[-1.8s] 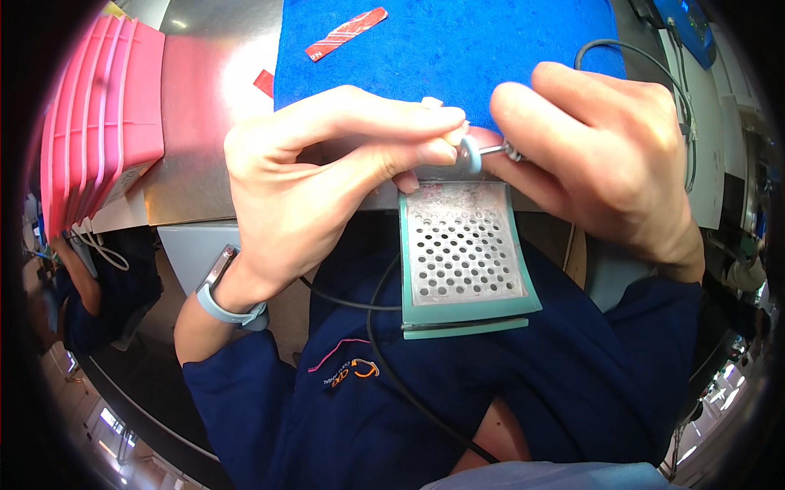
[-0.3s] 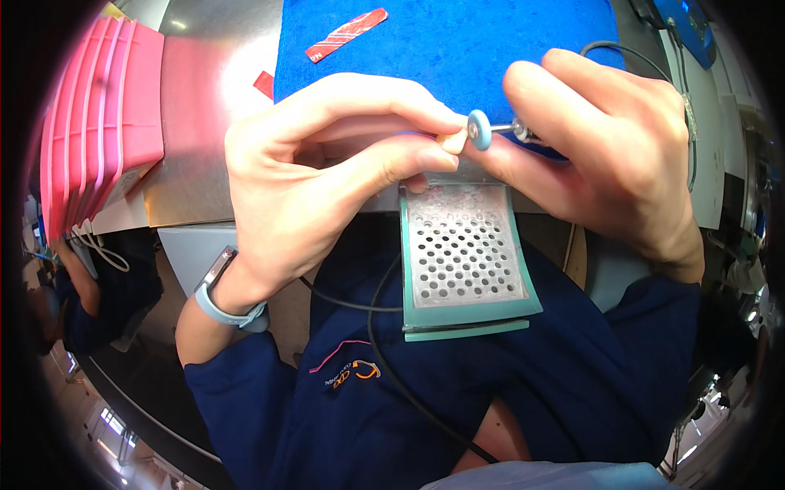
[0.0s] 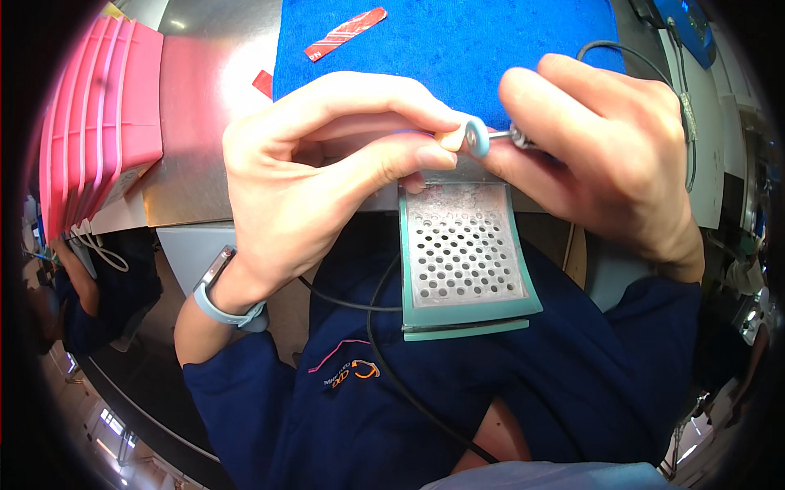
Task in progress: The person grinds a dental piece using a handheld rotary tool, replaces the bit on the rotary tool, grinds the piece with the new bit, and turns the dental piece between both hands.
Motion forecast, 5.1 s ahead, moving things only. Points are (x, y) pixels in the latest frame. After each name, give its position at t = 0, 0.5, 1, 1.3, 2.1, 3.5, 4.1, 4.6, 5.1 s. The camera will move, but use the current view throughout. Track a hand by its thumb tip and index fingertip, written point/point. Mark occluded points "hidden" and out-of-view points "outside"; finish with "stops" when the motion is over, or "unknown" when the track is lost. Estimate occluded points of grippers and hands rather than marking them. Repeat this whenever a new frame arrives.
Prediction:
handheld rotary tool with blue wheel bit: (521, 137) (539, 117) (533, 112) (522, 116) (515, 147) (532, 132) (528, 149) (489, 20) (571, 42)
small ivory dental piece: (453, 138) (449, 131) (441, 119) (448, 126) (456, 137) (467, 131) (459, 134) (457, 119) (454, 103)
left hand: (419, 146)/(426, 111) (418, 146)/(421, 93) (417, 142)/(415, 97) (415, 143)/(415, 101) (417, 142)/(419, 125) (435, 142)/(437, 113) (424, 140)/(429, 109) (309, 25)/(322, 5) (395, 83)/(379, 39)
right hand: (508, 147)/(520, 107) (507, 133)/(535, 104) (495, 119)/(527, 98) (493, 129)/(519, 93) (504, 147)/(514, 112) (514, 144)/(532, 104) (509, 136)/(533, 112) (463, 58)/(454, 19) (481, 77)/(457, 66)

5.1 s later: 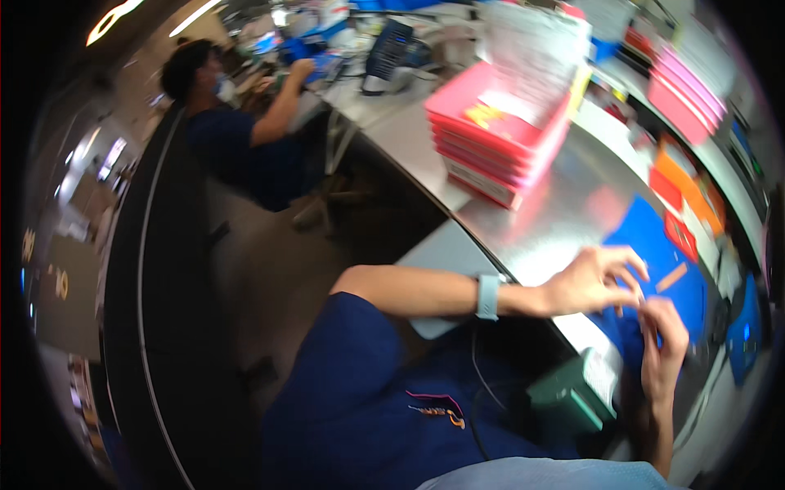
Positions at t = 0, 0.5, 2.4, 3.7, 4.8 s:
handheld rotary tool with blue wheel bit: (672, 322) (691, 347) stops
left hand: (630, 299)/(634, 283) (627, 312)/(636, 302) (632, 319)/(634, 307) (633, 318)/(636, 305) (637, 324)/(640, 309)

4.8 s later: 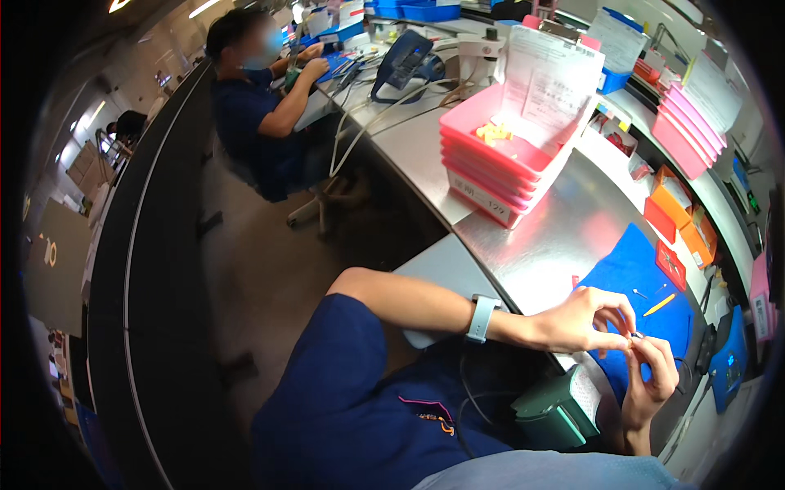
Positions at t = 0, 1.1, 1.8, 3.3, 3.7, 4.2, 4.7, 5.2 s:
small ivory dental piece: (632, 339) (620, 334) stops
left hand: (622, 348)/(626, 334) (605, 336)/(617, 321) (602, 336)/(615, 324) (603, 335)/(614, 323) (603, 337)/(611, 320) (604, 339)/(612, 321) stops
right hand: (627, 353)/(636, 339) (623, 347)/(627, 327) (621, 349)/(624, 332) stops

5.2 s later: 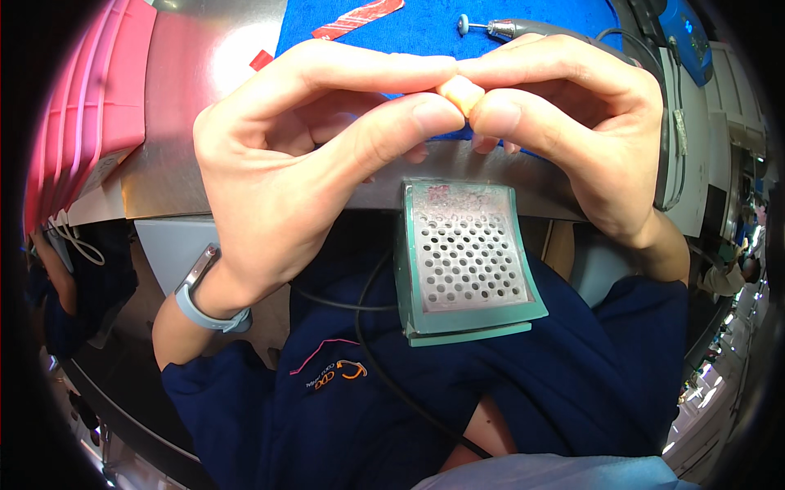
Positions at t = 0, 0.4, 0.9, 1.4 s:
right hand: (492, 111)/(466, 80) (482, 112)/(458, 87) (482, 116)/(461, 100) (481, 123)/(466, 94)

